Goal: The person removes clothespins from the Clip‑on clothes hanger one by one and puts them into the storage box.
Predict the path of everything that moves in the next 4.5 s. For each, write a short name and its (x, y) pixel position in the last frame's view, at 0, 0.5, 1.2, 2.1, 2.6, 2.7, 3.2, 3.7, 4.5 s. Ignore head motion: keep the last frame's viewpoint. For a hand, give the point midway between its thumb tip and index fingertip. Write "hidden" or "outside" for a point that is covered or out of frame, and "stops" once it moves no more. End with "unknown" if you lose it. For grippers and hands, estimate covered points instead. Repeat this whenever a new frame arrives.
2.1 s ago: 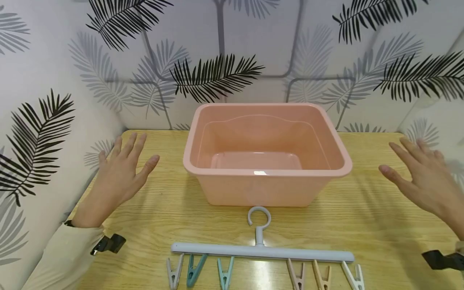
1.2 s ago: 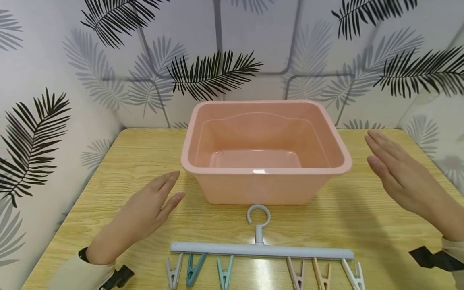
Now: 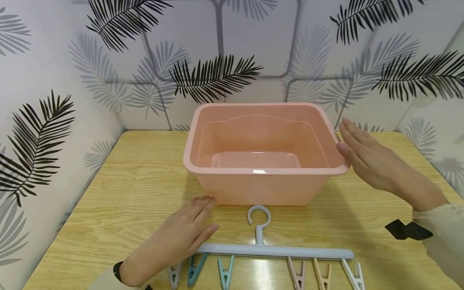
light blue clip hanger: (261, 251) (261, 251) (261, 251) (261, 252) (264, 251) (264, 250) (263, 244) (261, 239) (255, 226)
white clothespin: (355, 278) (355, 278) (355, 278) (355, 278) (360, 277) (360, 276) (354, 274) (349, 273) (343, 256)
pale yellow clothespin: (323, 276) (323, 276) (323, 276) (323, 276) (326, 275) (327, 275) (322, 270) (315, 264) (312, 251)
dusty pink clothespin: (297, 275) (297, 275) (297, 275) (297, 275) (301, 274) (302, 274) (292, 265) (288, 260) (283, 248)
left hand: (220, 208) (230, 217) (243, 236) (241, 245) (242, 245) (242, 245) (241, 235) (240, 224) (230, 212)

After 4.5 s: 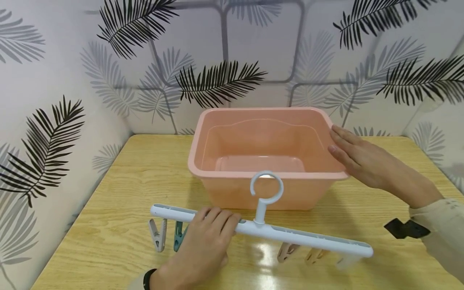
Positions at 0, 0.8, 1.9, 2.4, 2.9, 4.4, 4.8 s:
light blue clip hanger: (259, 230) (260, 193) (261, 163) (259, 158) (261, 148) (257, 152) (253, 149)
white clothespin: (348, 261) (366, 218) (370, 184) (364, 178) (368, 170) (399, 172) (395, 177)
pale yellow clothespin: (316, 256) (331, 217) (334, 185) (330, 179) (335, 169) (330, 177) (326, 173)
dusty pink clothespin: (287, 252) (298, 217) (300, 186) (296, 180) (301, 171) (296, 177) (293, 173)
left hand: (234, 215) (236, 184) (237, 159) (235, 154) (238, 146) (241, 151) (237, 149)
right hand: (323, 141) (323, 141) (328, 141) (353, 150) (367, 162) (379, 166) (376, 173)

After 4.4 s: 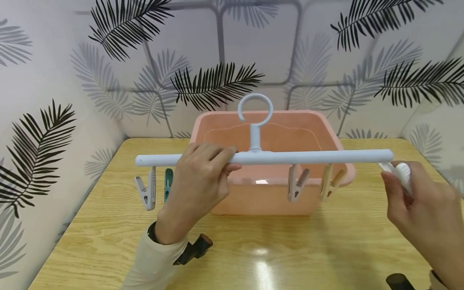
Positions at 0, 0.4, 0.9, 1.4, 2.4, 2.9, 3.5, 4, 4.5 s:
white clothespin: (399, 176) (397, 181) (408, 178) (395, 161) (340, 147) (329, 144) (321, 129) (305, 123) (294, 172)
pale yellow clothespin: (331, 183) (327, 179) (327, 183) (325, 183) (322, 189) (323, 191) (321, 190) stops
dusty pink clothespin: (297, 184) (293, 179) (293, 182) (291, 183) (290, 188) (290, 190) (288, 189) stops
left hand: (238, 156) (234, 154) (235, 155) (234, 155) (233, 159) (233, 160) stops
right hand: (381, 171) (378, 178) (385, 174) (371, 158) (327, 146) (320, 143) (315, 133) (302, 128) (309, 131)

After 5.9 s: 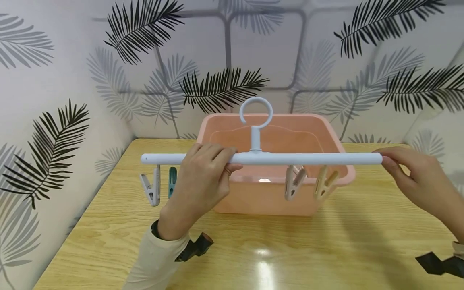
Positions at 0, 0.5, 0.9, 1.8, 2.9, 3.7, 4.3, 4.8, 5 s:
pale yellow clothespin: (326, 184) (324, 183) (329, 185) (342, 188) (353, 178) (359, 176) (372, 167) (381, 122) (353, 120)
right hand: (365, 155) (351, 177) (328, 182) (326, 179) (336, 173) (345, 176) (355, 165) (357, 129) (337, 128)

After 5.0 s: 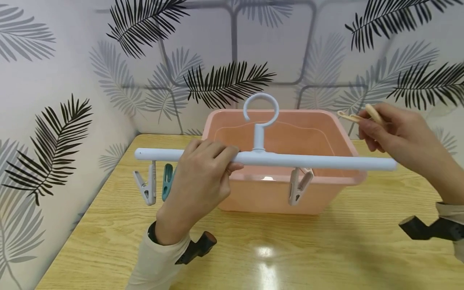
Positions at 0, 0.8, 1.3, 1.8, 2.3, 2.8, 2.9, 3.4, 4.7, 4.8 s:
pale yellow clothespin: (367, 117) (312, 133) (291, 133) (288, 141) (287, 145) hidden hidden hidden hidden hidden
dusty pink clothespin: (299, 187) (301, 192) (301, 200) (298, 199) (300, 199) (299, 199) (299, 199) (301, 198) (305, 192) (306, 193)
right hand: (350, 125) (308, 142) (291, 141) (287, 146) (287, 151) (286, 145) (286, 142) (296, 128) (376, 169) (375, 173)

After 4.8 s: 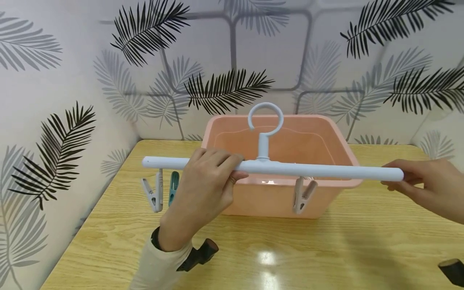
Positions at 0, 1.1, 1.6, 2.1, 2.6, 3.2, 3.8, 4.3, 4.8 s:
light blue clip hanger: (265, 167) (273, 170) (272, 170) (274, 169) (276, 174) (271, 171) (267, 168) (264, 169) (266, 172)
dusty pink clothespin: (304, 196) (310, 199) (319, 198) (331, 191) (335, 191) (345, 191) (395, 154) (372, 134) (353, 115)
left hand: (245, 165) (253, 169) (253, 168) (254, 170) (258, 173) (252, 170) (247, 169) stops
right hand: (372, 177) (301, 188) (307, 189) (313, 186) (326, 194) (334, 191) (372, 152) (359, 140) (348, 129)

